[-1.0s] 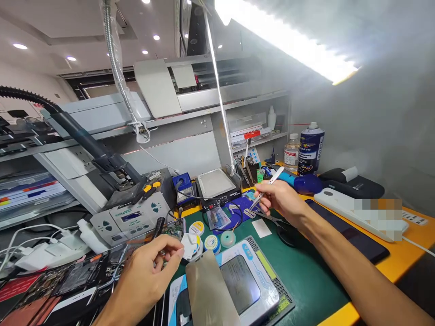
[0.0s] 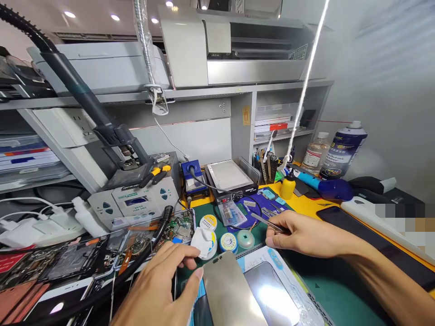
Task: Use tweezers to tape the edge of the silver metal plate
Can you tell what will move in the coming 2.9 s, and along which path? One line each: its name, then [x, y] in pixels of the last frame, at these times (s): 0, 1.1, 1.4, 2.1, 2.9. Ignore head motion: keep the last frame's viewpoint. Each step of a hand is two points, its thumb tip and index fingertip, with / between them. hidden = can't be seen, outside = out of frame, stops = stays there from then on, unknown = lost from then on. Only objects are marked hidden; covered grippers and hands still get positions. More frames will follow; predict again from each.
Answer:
left hand: [197, 269]/[198, 262] [202, 259]/[202, 247] [203, 258]/[203, 256] [203, 256]/[204, 252] [205, 259]/[203, 255]

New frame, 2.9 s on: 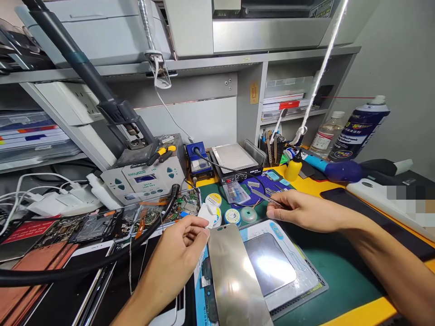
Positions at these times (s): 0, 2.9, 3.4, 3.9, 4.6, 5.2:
metal tweezers: [270, 200] hidden [285, 184] [217, 173] [191, 188] [192, 187]

